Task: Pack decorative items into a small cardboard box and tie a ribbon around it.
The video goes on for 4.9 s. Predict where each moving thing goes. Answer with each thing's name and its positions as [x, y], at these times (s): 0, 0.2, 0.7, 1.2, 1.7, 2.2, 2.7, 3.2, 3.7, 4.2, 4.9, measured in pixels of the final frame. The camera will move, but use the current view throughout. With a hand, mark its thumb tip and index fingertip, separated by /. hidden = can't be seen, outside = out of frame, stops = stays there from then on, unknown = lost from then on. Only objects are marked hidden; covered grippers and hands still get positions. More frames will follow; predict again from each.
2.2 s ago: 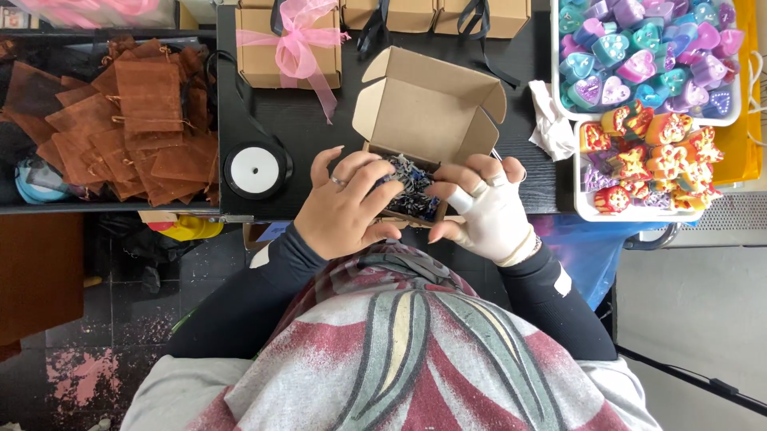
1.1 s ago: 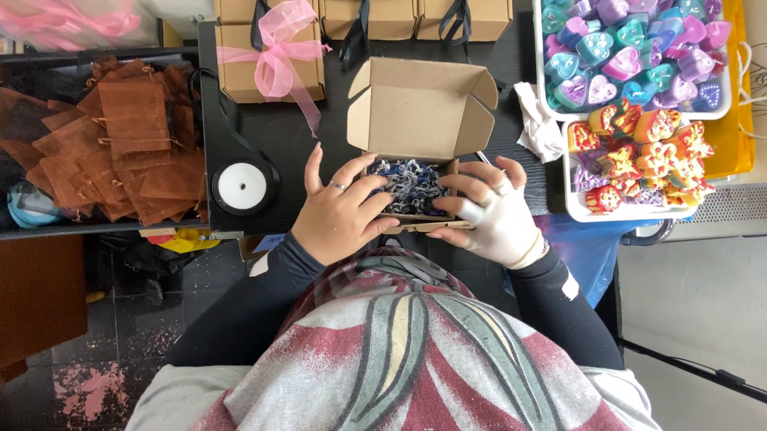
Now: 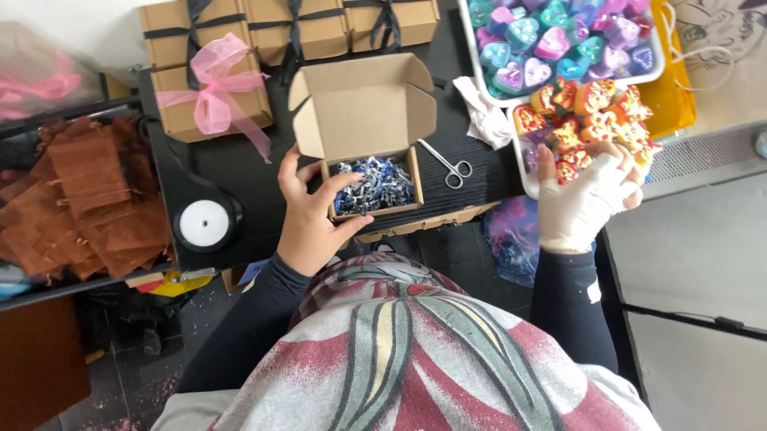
open cardboard box with shredded paper: [367, 144] [360, 132] [341, 127] [339, 126] [333, 127] stops
red and yellow butterfly soap: [564, 135] [564, 135] [567, 142] [416, 197] [422, 196] [422, 196] [417, 200] [375, 219] [363, 216] stops
round red soap with gold flower: [566, 172] [566, 172] [566, 172] [566, 172] [566, 172] [563, 177] [546, 186] [418, 202] [408, 200] stops
brown organza pouch: [91, 175] [91, 175] [91, 175] [91, 175] [91, 175] [91, 175] [91, 175] [91, 175] [91, 175] [91, 175] [55, 220]
left hand: [369, 219]/[358, 178] [367, 212]/[353, 168] [354, 204]/[324, 155] [350, 203]/[311, 146] [349, 202]/[291, 145] [393, 219]/[382, 187] [412, 217]/[409, 191] [375, 231]/[367, 212] [267, 221]/[261, 216] [134, 203]/[89, 177] [54, 238]/[3, 217]
right hand: [543, 161]/[590, 152] [543, 156]/[590, 148] [546, 164]/[587, 164] [415, 216]/[438, 205] [540, 181]/[580, 185] [540, 185]/[584, 178] [530, 195]/[567, 188] [416, 220]/[434, 205] [392, 225]/[419, 181] [396, 212]/[429, 172] [400, 213]/[430, 177]

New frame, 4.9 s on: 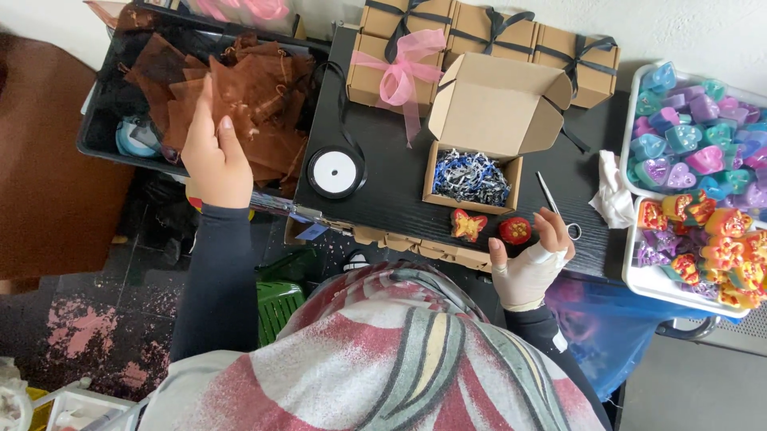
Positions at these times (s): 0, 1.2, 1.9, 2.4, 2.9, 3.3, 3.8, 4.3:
brown organza pouch: [231, 105] [496, 257] [468, 303] [473, 297] [474, 282] [464, 272] [469, 281] [459, 264]
brown organza pouch: [231, 110] [421, 209] [438, 245] [453, 276] hidden hidden hidden hidden
left hand: [223, 118]/[202, 84] [394, 201]/[417, 180] [463, 289]/[464, 283] [469, 266]/[460, 259] [468, 256]/[469, 250] [455, 256]/[445, 232] [475, 327]/[496, 236] [454, 285]/[469, 257]
right hand: [490, 237]/[539, 218] [478, 283]/[510, 270] [487, 334]/[484, 297] [534, 305]/[502, 298] [483, 301]/[498, 282] [475, 301]/[490, 289] [481, 297]/[494, 302] [500, 262]/[534, 229]

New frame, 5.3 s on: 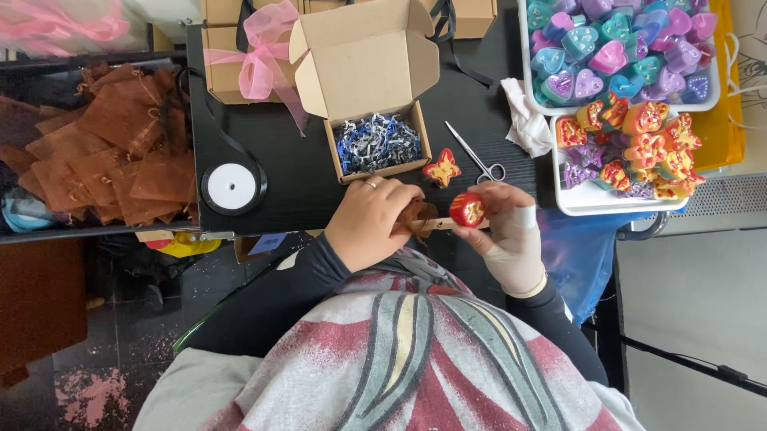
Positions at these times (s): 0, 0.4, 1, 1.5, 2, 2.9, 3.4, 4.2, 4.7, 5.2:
round red soap with gold flower: [467, 210] [414, 220] [395, 214] [392, 209] [393, 209] [407, 228] [415, 236] [401, 240] [394, 236] [406, 221]
brown organza pouch: [416, 218] [397, 222] [390, 217] [392, 212] [393, 212] [410, 250] [418, 255] [401, 252] [398, 224] [405, 212]
left hand: [411, 233]/[419, 197] [389, 241]/[398, 203] [398, 240]/[398, 191] [397, 226]/[393, 176] [401, 224]/[390, 177] [390, 228]/[388, 208] [392, 234]/[386, 228] [394, 216]/[403, 215] [392, 201]/[395, 195] [394, 185]/[395, 179]
right hand: [456, 234]/[491, 193] [408, 247]/[426, 201] [395, 237]/[415, 200] [384, 235]/[404, 193] [389, 224]/[397, 193] [419, 228]/[420, 194] [431, 221]/[420, 192] [418, 231]/[413, 199] [422, 215]/[419, 201] [415, 193]/[410, 185]

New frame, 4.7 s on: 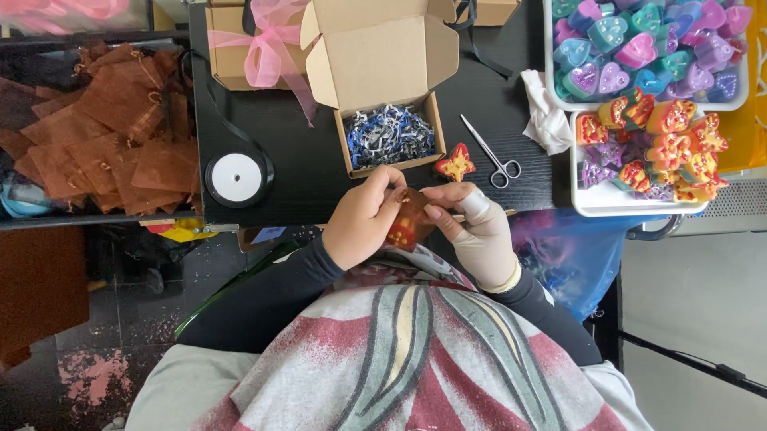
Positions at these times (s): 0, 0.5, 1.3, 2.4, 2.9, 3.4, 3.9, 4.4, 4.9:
red and yellow butterfly soap: [455, 164] [455, 164] [455, 164] [455, 164] [455, 164] [455, 164] [448, 181] [454, 221] [433, 242]
round red soap with gold flower: [403, 232] [416, 218] [413, 220] [439, 211] [422, 209] [377, 174] [375, 168] stops
brown organza pouch: [407, 220] [415, 209] [414, 215] [435, 199] [422, 206] [374, 176] [371, 166] stops
brown organza pouch: hidden hidden hidden hidden hidden hidden [322, 226] [365, 222] [383, 215]
left hand: [401, 196]/[404, 190] [404, 180]/[405, 173] [409, 202]/[411, 192] [422, 201]/[421, 168] [380, 185]/[379, 181] [356, 189]/[362, 182] [300, 212]/[311, 155] [317, 165]/[368, 149] [381, 224]/[373, 146]
right hand: [431, 212]/[429, 197] [425, 189]/[421, 180] [432, 211]/[450, 172] [464, 200]/[454, 181] [475, 195]/[476, 181] [451, 198]/[459, 183] [440, 200]/[442, 155] [436, 254]/[444, 204] [446, 274]/[423, 230]

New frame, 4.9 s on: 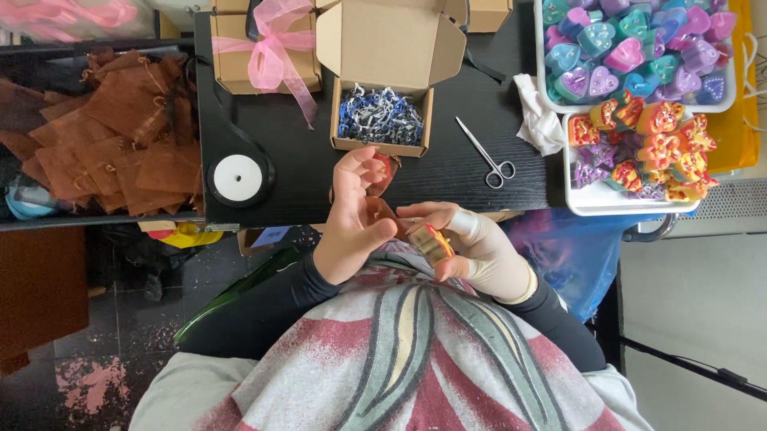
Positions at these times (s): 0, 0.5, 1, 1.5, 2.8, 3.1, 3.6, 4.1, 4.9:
red and yellow butterfly soap: [431, 242] [427, 239] [451, 225] [437, 259] [436, 233] [429, 228] [444, 216] [453, 196] [468, 198]
brown organza pouch: [382, 217] [387, 218] [395, 215] [398, 240] [397, 229] [403, 234] [437, 218] [449, 200] [465, 200]
left hand: [381, 225]/[372, 149] [407, 244]/[375, 159] [383, 214]/[375, 180] [396, 253]/[390, 184] [403, 240]/[415, 184] [395, 252]/[422, 181] [437, 244]/[446, 170] [451, 219]/[458, 146] [472, 210]/[486, 150]
right hand: [444, 274]/[422, 232] [439, 265]/[413, 226] [465, 244]/[435, 215] [458, 301]/[418, 244] [429, 267]/[426, 213] [430, 249]/[428, 212] [442, 248]/[447, 196] [448, 230]/[476, 180] [473, 200]/[486, 184]

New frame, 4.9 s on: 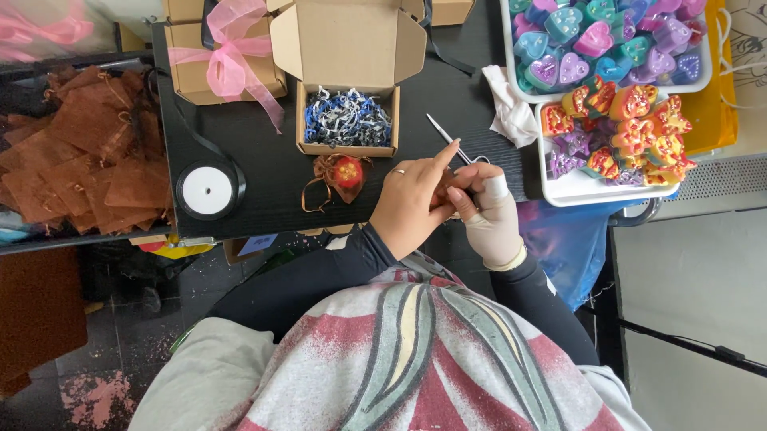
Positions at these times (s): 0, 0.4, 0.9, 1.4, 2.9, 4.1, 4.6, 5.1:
red and yellow butterfly soap: [443, 192] [435, 204] [427, 200] [428, 202] [432, 196] [318, 212] [309, 152] [338, 130]
brown organza pouch: [442, 193] [434, 210] [428, 198] [429, 199] [430, 194] [322, 209] [316, 148] [344, 128]
left hand: [450, 203]/[457, 141] [439, 173]/[445, 167] [429, 176]/[433, 154] [426, 180]/[428, 146] [386, 175]/[406, 136] [337, 229]/[313, 193] [324, 167]/[295, 135] [344, 149]/[335, 115]
right hand: [451, 193]/[463, 175] [449, 184]/[452, 174] [447, 184]/[453, 166] [444, 185]/[449, 170] [471, 173]/[471, 150] [380, 174]/[384, 154] [388, 160]/[386, 150] [379, 172]/[386, 147]

